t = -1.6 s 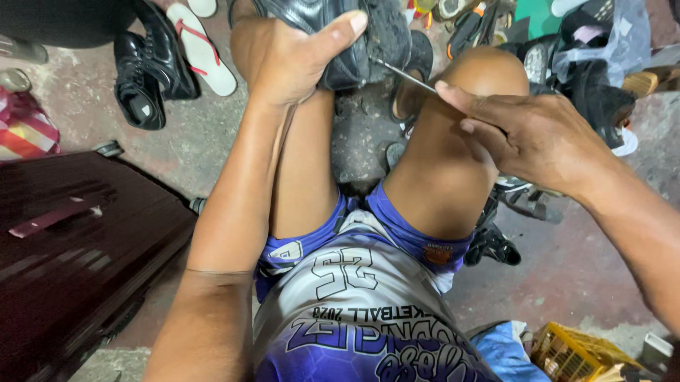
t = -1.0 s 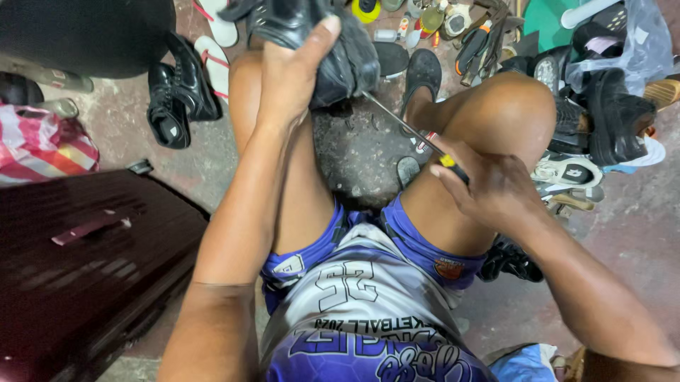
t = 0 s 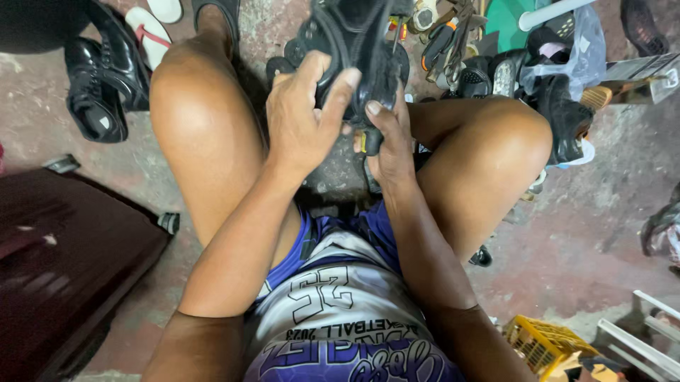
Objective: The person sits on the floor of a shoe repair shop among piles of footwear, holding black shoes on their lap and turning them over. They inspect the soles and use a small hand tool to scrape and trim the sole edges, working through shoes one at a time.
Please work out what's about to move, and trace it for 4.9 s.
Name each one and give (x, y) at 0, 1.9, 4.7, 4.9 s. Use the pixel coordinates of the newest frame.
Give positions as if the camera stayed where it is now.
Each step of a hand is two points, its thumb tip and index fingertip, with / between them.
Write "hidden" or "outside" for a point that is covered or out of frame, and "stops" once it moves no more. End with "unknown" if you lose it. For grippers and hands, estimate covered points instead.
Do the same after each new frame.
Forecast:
black leather shoe: (353, 53) (277, 74) hidden (287, 128)
screwdriver with yellow and black handle: (395, 45) (375, 110) (352, 95) (327, 118)
left hand: (356, 77)/(328, 79) (223, 32)/(236, 36) unknown
right hand: (377, 104)/(374, 71) (347, 124)/(359, 111) (336, 96)/(341, 88) (322, 125)/(319, 108)

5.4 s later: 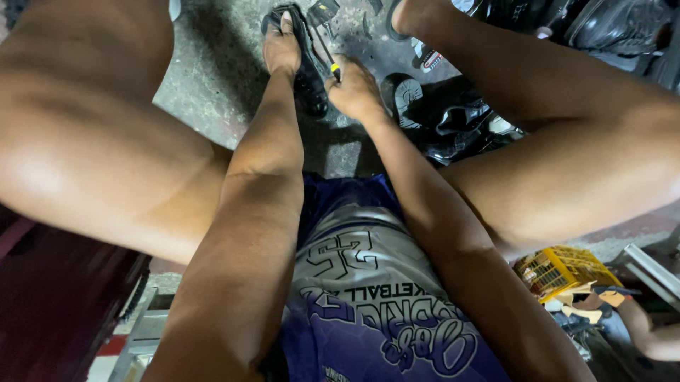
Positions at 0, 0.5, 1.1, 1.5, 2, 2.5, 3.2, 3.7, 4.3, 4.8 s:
screwdriver with yellow and black handle: (331, 62) (329, 63) (321, 59) (319, 55) (324, 54) (321, 61) (322, 52) (323, 53) (320, 55) (317, 57)
left hand: outside/(271, 7) outside/(276, 14) outside/(285, 18) outside/(292, 17) outside/(287, 2) outside/(283, 10) outside/(279, 5) unknown
right hand: (327, 75)/(333, 45) (335, 87)/(331, 56) (334, 90)/(331, 67) (325, 80)/(325, 64) (317, 67)/(318, 44) (333, 95)/(327, 64) (327, 87)/(326, 55) (326, 73)/(321, 44) (331, 85)/(326, 55) (325, 77)/(317, 45)

